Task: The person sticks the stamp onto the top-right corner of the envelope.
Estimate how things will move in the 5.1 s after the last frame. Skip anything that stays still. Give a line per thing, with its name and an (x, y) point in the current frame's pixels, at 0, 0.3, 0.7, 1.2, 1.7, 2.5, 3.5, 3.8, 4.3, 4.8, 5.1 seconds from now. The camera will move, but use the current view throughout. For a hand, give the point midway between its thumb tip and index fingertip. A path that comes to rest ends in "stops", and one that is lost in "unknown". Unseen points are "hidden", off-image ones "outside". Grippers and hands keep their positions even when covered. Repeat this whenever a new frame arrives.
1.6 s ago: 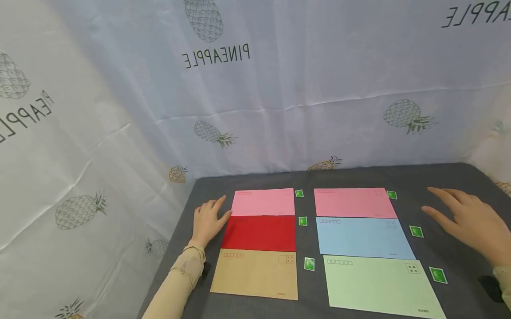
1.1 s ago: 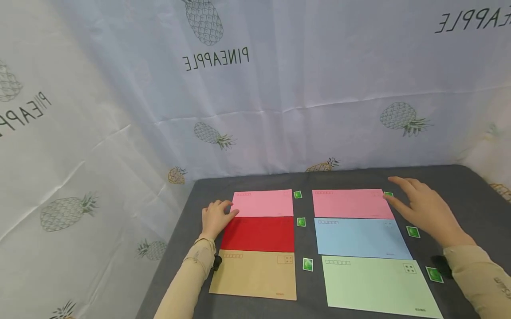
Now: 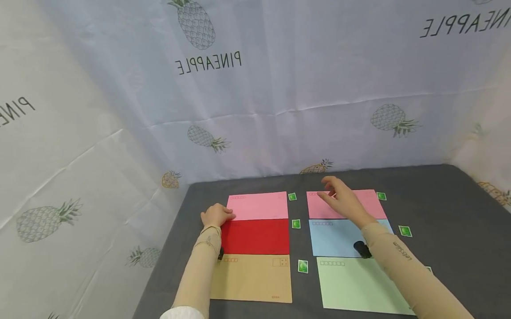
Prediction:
green postage stamp: (292, 197) (292, 197) (292, 197) (292, 197) (291, 196) (292, 196) (278, 192) (275, 196) stops
right hand: (322, 189) (306, 189) (300, 189) (293, 193) (293, 196) (296, 194) (282, 189) (280, 192) (278, 193) stops

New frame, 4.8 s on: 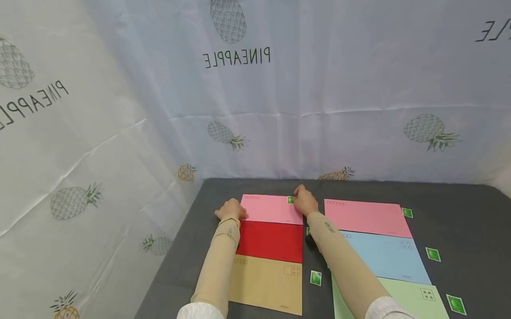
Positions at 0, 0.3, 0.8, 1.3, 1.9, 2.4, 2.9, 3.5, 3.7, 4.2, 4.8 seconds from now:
left hand: (244, 216) (244, 217) (243, 217) (244, 217) (244, 216) (277, 202) (318, 206) (335, 215) (335, 218) (335, 218) (336, 223)
right hand: (295, 198) (294, 200) (291, 202) (292, 201) (295, 196) (304, 193) (329, 192) (378, 197) (392, 201) (412, 203) (418, 213)

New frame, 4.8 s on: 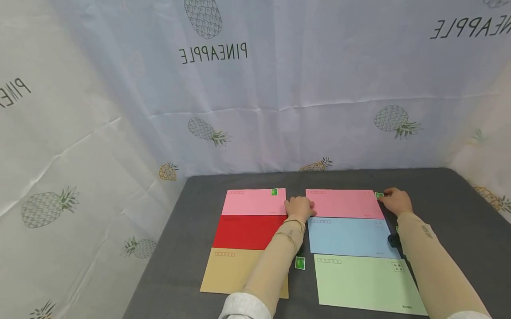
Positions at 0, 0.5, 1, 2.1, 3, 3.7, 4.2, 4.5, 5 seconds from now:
green postage stamp: (379, 196) (379, 194) (381, 195) (364, 192) stops
right hand: (388, 197) (388, 196) (390, 196) (376, 189) (371, 190) (369, 191) (364, 194) stops

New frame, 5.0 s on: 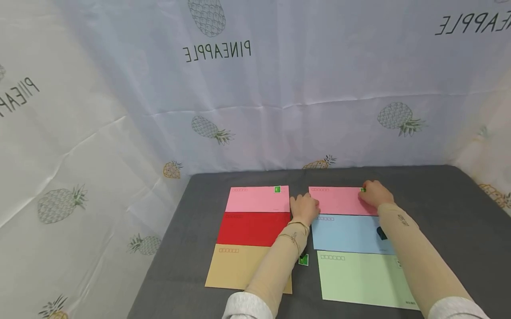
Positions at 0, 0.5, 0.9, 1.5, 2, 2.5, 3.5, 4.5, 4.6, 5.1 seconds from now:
left hand: (320, 208) (327, 202) (329, 197) (312, 196) (296, 200) (271, 206) (232, 222) (227, 230) stops
right hand: (366, 192) (366, 189) (363, 185) (344, 186) (319, 195) (302, 206) (296, 214) (300, 217) stops

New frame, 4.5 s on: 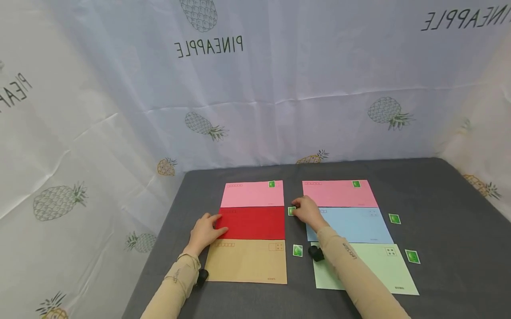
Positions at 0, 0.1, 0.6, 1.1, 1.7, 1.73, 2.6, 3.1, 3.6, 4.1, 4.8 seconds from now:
green postage stamp: (291, 211) (292, 211) (292, 211) (291, 209) (290, 206) (290, 206) (271, 210) stops
right hand: (293, 210) (294, 211) (294, 211) (294, 209) (292, 205) (291, 205) (275, 206) (275, 208) (275, 209) (274, 210) (270, 214)

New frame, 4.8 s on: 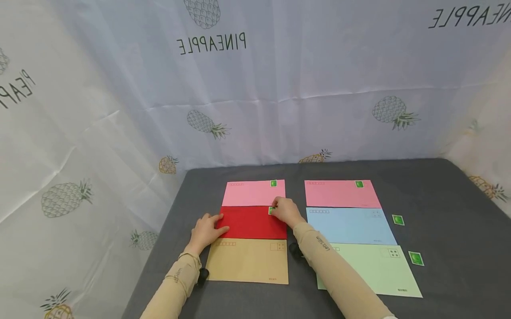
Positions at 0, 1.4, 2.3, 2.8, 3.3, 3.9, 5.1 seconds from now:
left hand: (224, 225) (223, 223) (225, 220) (233, 215) (251, 211) (274, 212) (314, 224)
right hand: (272, 212) (271, 213) (271, 209) (272, 205) (278, 204) (292, 204) (342, 214)

